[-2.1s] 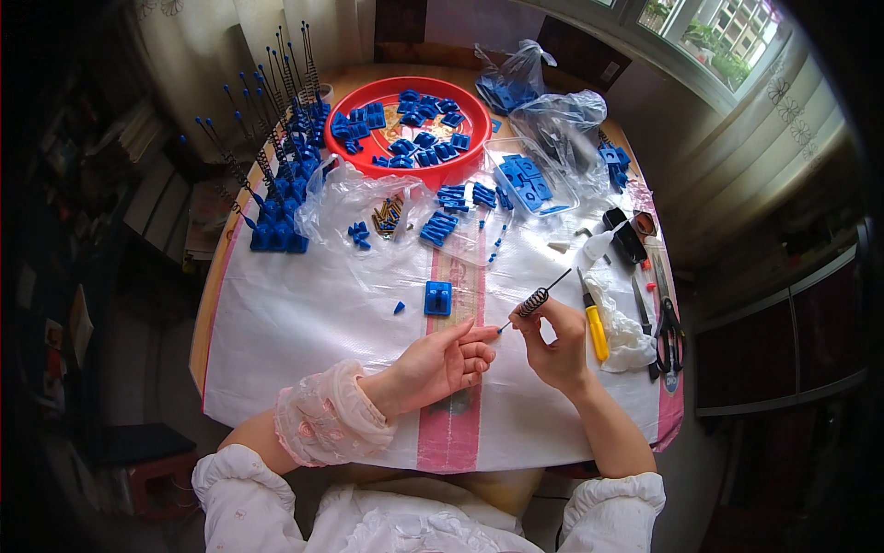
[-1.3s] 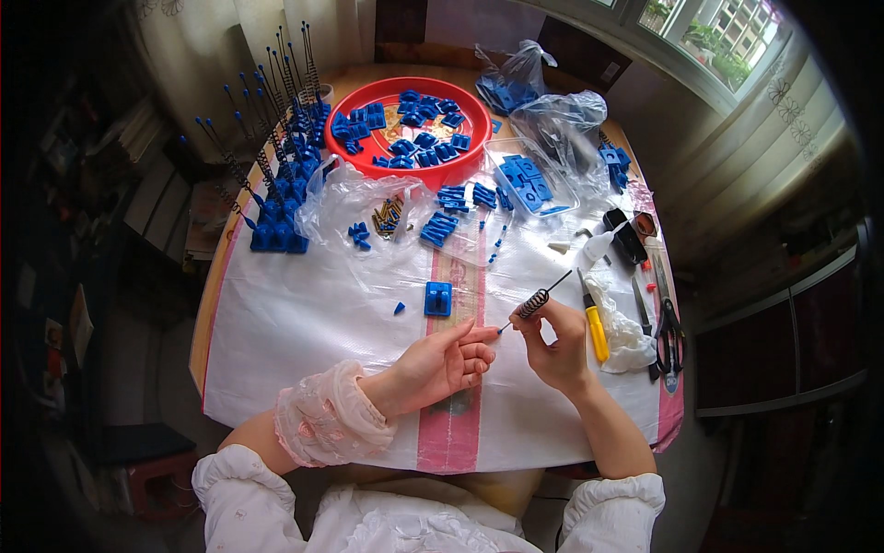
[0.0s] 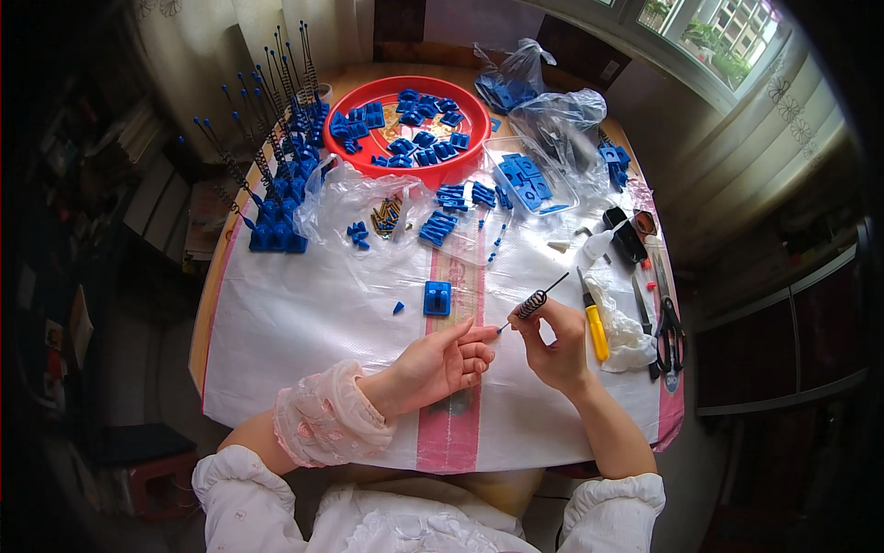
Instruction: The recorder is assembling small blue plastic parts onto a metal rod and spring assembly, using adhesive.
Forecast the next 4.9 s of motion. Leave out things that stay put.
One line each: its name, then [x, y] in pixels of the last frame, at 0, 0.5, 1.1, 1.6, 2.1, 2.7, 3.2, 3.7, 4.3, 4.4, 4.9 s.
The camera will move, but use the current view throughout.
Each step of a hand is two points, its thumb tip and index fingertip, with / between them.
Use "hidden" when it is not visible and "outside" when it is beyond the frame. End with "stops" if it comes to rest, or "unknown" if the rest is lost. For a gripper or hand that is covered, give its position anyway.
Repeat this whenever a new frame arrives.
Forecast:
metal rod with black coil spring and blue tip: [532, 303] [531, 303] [531, 303] [532, 303] [531, 303] [533, 302] [526, 320] [525, 319] [528, 311] stops

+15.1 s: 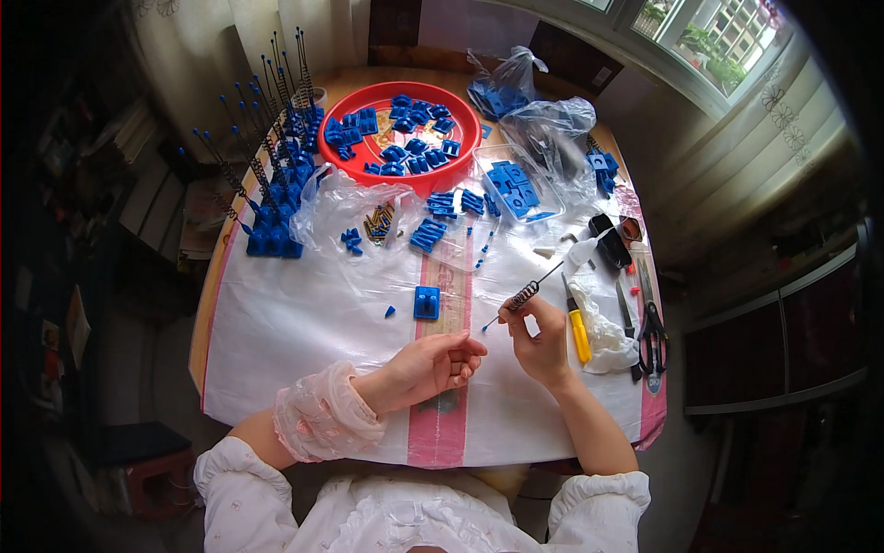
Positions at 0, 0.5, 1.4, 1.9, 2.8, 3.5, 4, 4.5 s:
metal rod with black coil spring and blue tip: [522, 296] [514, 300] [513, 302] [513, 305] stops
left hand: [463, 332]/[483, 353] [493, 385]/[496, 412] [498, 420]/[498, 442] [355, 255]/[358, 252] [353, 210]/[358, 206] [363, 166]/[366, 153] [365, 168]/[373, 152] [356, 146]/[367, 138]

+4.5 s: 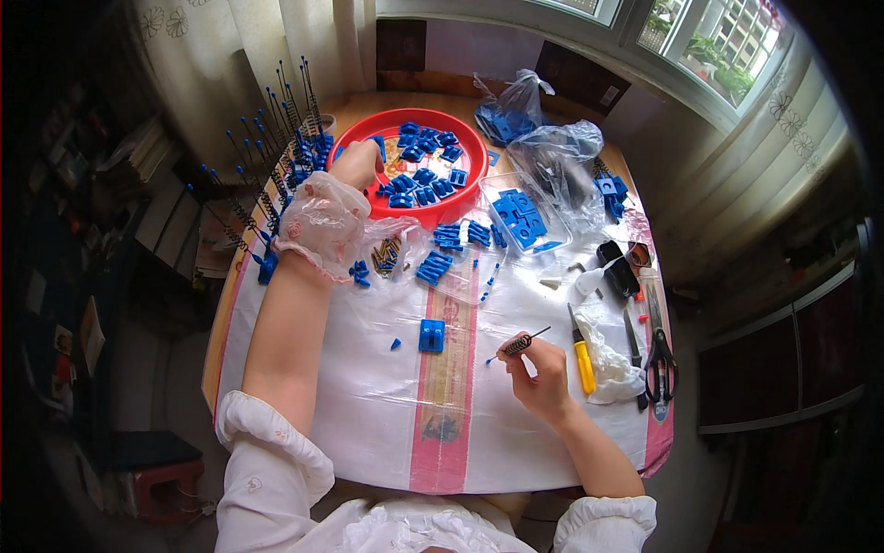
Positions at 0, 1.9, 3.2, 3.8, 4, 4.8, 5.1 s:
left hand: [364, 175]/[375, 167] [370, 195]/[376, 180] [366, 188]/[382, 179] [373, 187]/[387, 179] [373, 185]/[389, 178] [386, 164]/[394, 157] [416, 210]/[432, 196]

